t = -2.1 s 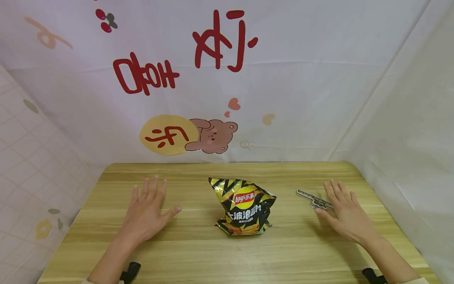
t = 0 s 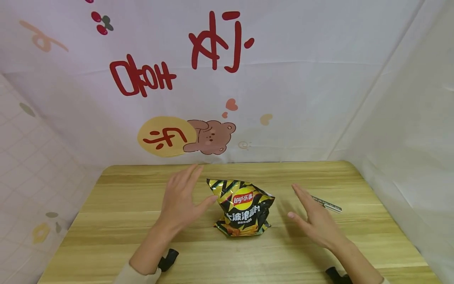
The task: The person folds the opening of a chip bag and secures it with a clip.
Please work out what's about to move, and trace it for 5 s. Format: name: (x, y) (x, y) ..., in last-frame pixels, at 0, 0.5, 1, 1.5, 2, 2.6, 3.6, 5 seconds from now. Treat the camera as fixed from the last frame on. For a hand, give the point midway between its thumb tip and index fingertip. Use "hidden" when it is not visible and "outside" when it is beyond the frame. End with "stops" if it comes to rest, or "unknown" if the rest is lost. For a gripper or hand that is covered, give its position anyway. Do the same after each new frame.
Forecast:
left hand: (211, 182) (225, 180) (238, 181) (247, 183) (247, 182) (250, 182) (244, 184) (247, 194)
right hand: (292, 199) (282, 200) (273, 201) (269, 200) stops

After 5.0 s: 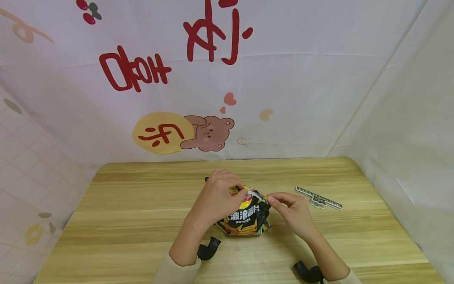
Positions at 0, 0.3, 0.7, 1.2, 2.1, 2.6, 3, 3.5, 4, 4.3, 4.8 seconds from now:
right hand: (268, 200) (268, 201) (266, 202) (266, 204) (267, 207) (266, 206) (271, 205) (296, 200) (308, 202) (310, 205) (313, 204)

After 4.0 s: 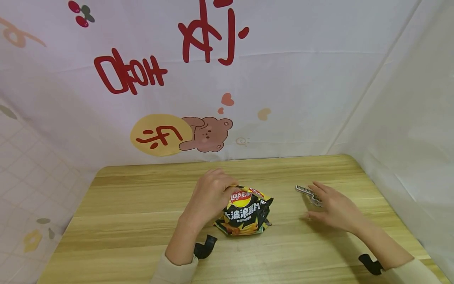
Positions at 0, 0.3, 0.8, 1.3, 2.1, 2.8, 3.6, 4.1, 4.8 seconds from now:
long white bag clip: (315, 196) (315, 196) (317, 196) (317, 197) (322, 195) (322, 194) (314, 189) (301, 196) (286, 202)
right hand: (308, 201) (310, 204) (313, 203) (314, 203) (321, 194) (325, 192) (323, 187) (310, 195) (294, 200)

